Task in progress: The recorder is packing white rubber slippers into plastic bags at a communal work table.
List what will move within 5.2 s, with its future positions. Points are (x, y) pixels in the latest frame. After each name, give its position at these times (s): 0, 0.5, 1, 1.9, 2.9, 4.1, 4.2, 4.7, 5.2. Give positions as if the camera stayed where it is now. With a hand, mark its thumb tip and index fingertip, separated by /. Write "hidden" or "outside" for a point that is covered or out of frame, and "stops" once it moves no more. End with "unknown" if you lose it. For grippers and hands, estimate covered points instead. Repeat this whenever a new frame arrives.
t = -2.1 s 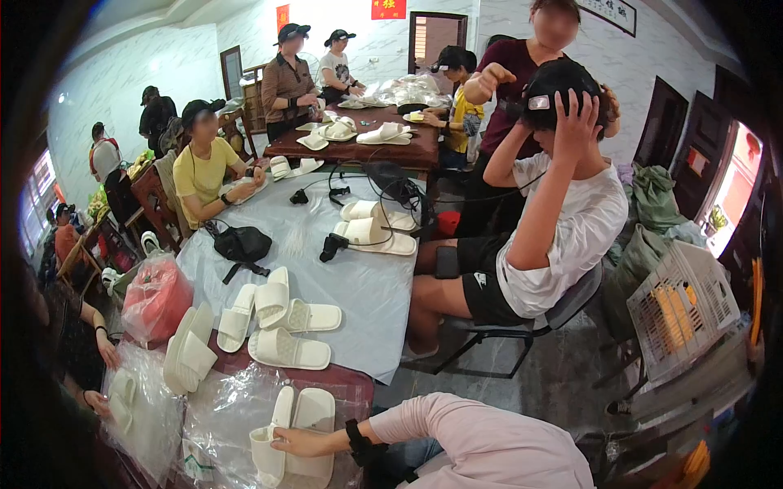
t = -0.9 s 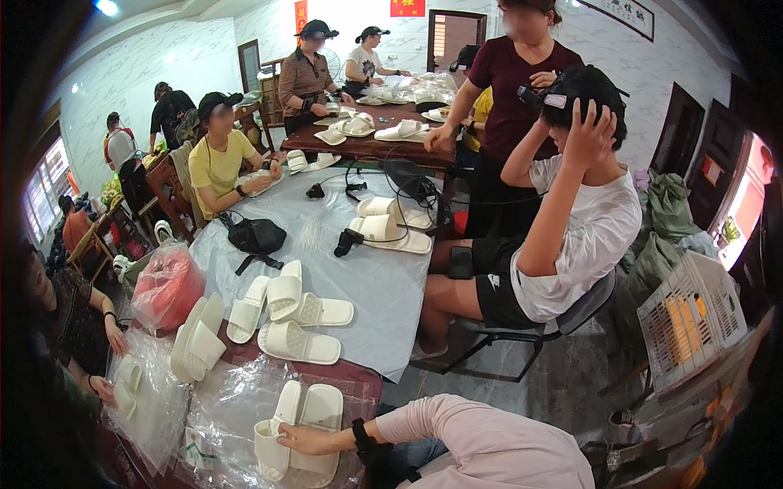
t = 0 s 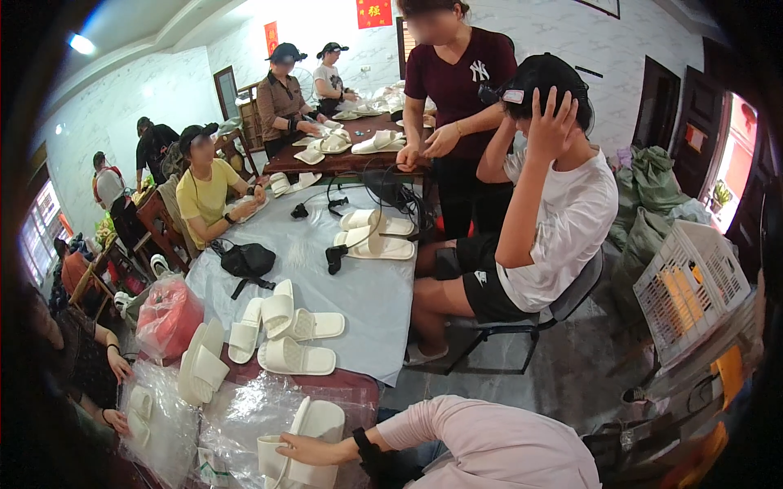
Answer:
pair of white slippers: (302, 445) (308, 450) (307, 448) (320, 438) (327, 457) (389, 457) (386, 460) (364, 462) (327, 443)
clear plastic bag: (275, 428) (275, 428) (275, 428) (275, 428) (275, 428) (292, 446) (289, 443) (282, 443) (289, 442)
left hand: outside outside outside (237, 482)/(215, 472) unknown
right hand: (277, 449)/(282, 447) (299, 461)/(288, 439) (320, 446)/(302, 433) (320, 442)/(315, 436) (336, 458)/(324, 452) (390, 448)/(386, 441) (387, 452)/(382, 446) (375, 458)/(362, 451) (330, 456)/(313, 448)

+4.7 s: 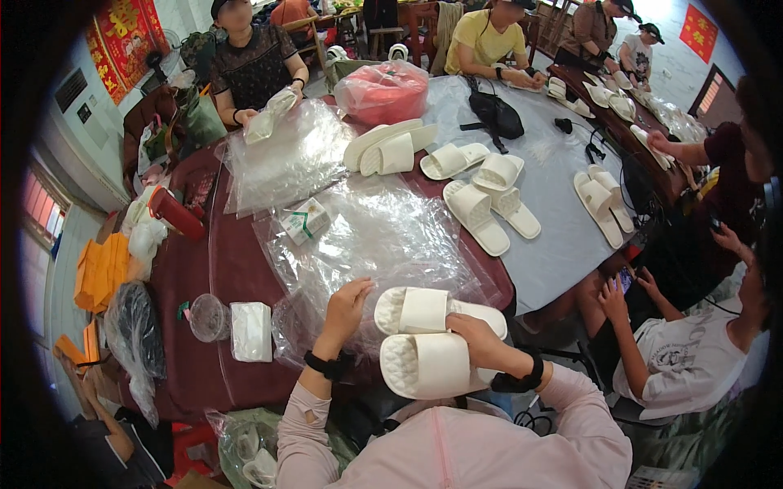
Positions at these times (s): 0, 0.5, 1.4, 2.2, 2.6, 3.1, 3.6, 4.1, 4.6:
pair of white slippers: (434, 342) (426, 299) (409, 280) (410, 281) (408, 284) (397, 277) (378, 263) stops
clear plastic bag: (373, 259) (387, 264) (385, 271) (388, 282) (383, 281) (376, 277) (376, 271) (372, 283) (373, 279)
left hand: (369, 289)/(371, 283) (364, 288)/(366, 282) (392, 296)/(397, 272) (393, 297)/(399, 269) (400, 291)/(406, 263) (408, 308)/(425, 279) (396, 289)/(397, 261) (396, 314)/(392, 276) (383, 310)/(382, 278)
right hand: (446, 348)/(445, 333) (414, 310)/(411, 291) (403, 280)/(406, 263) (420, 261)/(415, 259) (405, 286)/(404, 264) (393, 287)/(394, 272) (389, 272)/(388, 248) (405, 251)/(393, 256) (385, 279)/(386, 253)

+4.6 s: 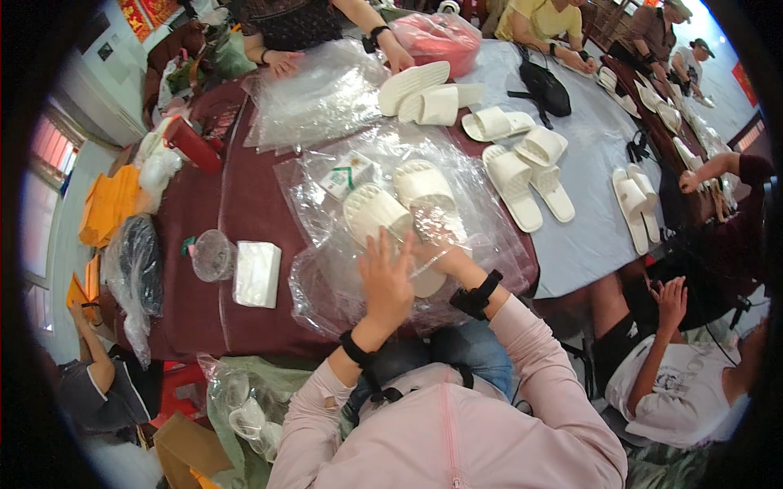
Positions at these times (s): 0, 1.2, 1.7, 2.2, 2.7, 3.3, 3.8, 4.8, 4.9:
pair of white slippers: (406, 222) (423, 214) (422, 208) (422, 202) (425, 203) (424, 191) (421, 192) (425, 213) (420, 217)
clear plastic bag: (398, 232) (420, 225) (421, 222) (432, 225) (432, 236) (432, 231) (423, 235) (421, 245) (418, 245)
left hand: (404, 268)/(408, 234) (415, 269)/(412, 252) (397, 252)/(407, 247) (394, 241)/(399, 241) (394, 230)/(404, 227) (410, 225)/(415, 223) (402, 217)/(406, 224) (432, 271)/(439, 264) (416, 286)/(426, 273)
right hand: (409, 235)/(414, 206) (424, 216)/(430, 216) (425, 277)/(424, 247) (440, 253)/(429, 226) (455, 267)/(441, 216) (454, 231)/(455, 207) (467, 275)/(465, 235) (460, 257)/(446, 218) (461, 253)/(449, 228)

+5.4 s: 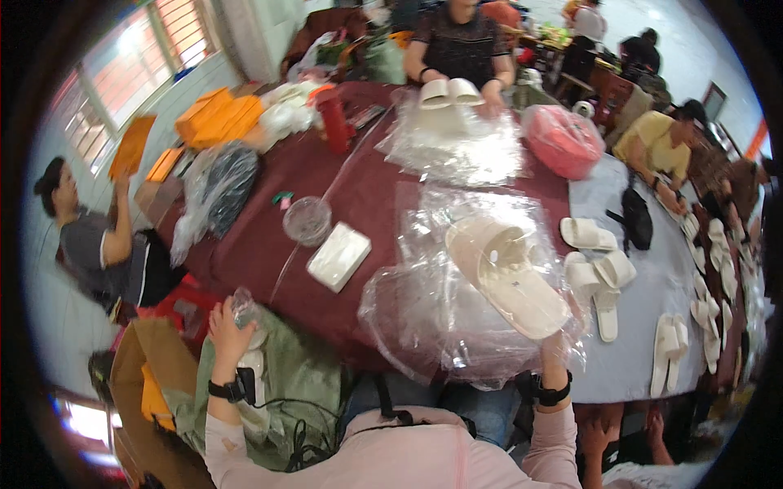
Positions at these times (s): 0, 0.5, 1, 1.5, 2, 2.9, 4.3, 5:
pair of white slippers: (508, 276) (355, 368) (249, 376) (281, 340) (281, 340) (281, 340) (281, 340) hidden
clear plastic bag: (502, 293) (357, 364) (255, 380) (288, 348) (288, 348) (288, 348) (288, 348) hidden
green woven sack: (272, 385) (256, 395) (254, 402) (260, 393) (251, 385) (252, 339) stops
left hand: (255, 323)/(234, 294) (230, 398)/(190, 383) (186, 408)/(183, 412) (180, 377)/(182, 379) (208, 339)/(200, 335) (425, 331)/(431, 303) (427, 332)/(433, 305) (418, 327)/(421, 301)
right hand: (550, 310)/(561, 291) (451, 349)/(432, 326) (297, 362)/(267, 345) (491, 233)/(485, 229) (536, 248)/(530, 242) (483, 352)/(495, 332) unknown

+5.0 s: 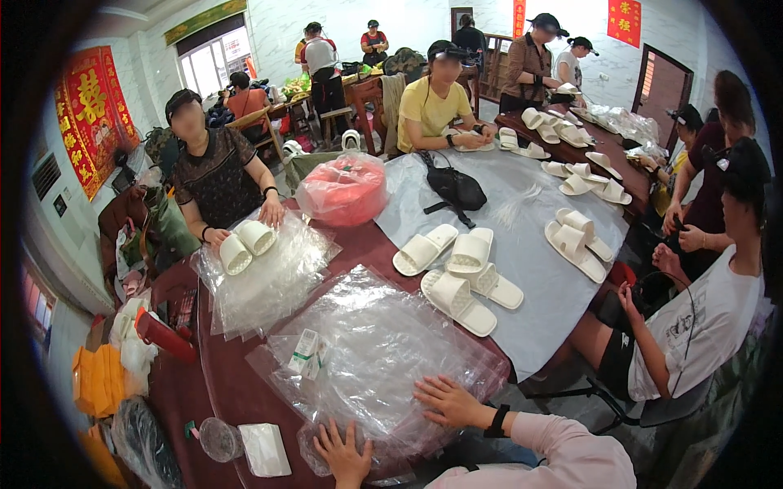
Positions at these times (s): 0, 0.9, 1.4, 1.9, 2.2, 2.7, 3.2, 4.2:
pair of white slippers: (473, 295) (473, 295) (470, 291) (466, 294) (467, 295) (472, 304) (426, 346) (404, 371)
left hand: (370, 442)/(351, 424) (370, 443)/(350, 422) (369, 440)/(349, 420) (363, 440)/(343, 421) (362, 442)/(344, 424) (369, 436)/(352, 417) (378, 440)/(372, 420) (410, 435)/(400, 415)
right hand: (427, 413)/(416, 393) (428, 411)/(418, 388) (466, 326)/(473, 305) (460, 286)/(466, 280) (463, 276)/(454, 274) (494, 279)/(482, 282) (434, 333)/(422, 336) (378, 374)/(378, 367)

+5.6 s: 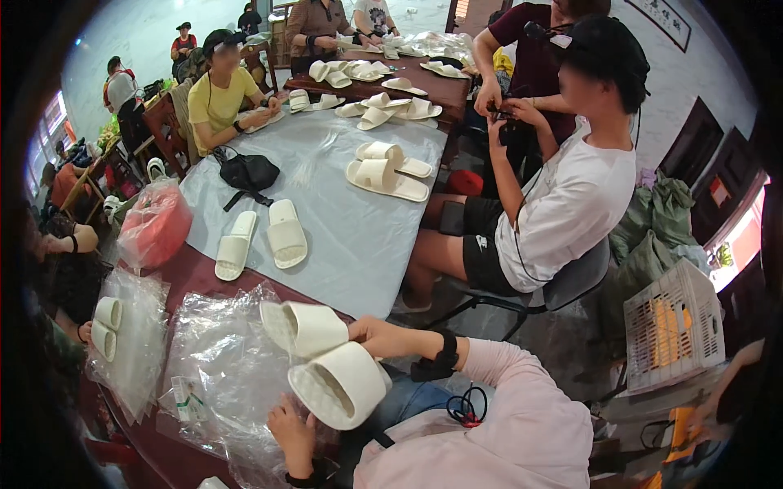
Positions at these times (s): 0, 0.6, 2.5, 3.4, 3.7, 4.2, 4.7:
pair of white slippers: (324, 363) (349, 402) (350, 404) (301, 356) (289, 358) (272, 350) (264, 346)
clear plastic bag: (242, 379) (247, 359) (240, 378) (262, 374) (260, 371) (253, 371) (256, 365)
left hand: (311, 421)/(285, 398) (291, 403)/(265, 376) (287, 387)/(270, 365) (289, 379)/(275, 354) (297, 382)/(285, 356) (307, 400)/(293, 370) (322, 403)/(312, 374)
right hand: (340, 357)/(326, 355) (355, 393)/(348, 395) (356, 395)/(346, 390) (291, 377)/(296, 371) (281, 375)/(279, 366) (265, 361)/(267, 355) (260, 373)/(261, 366)

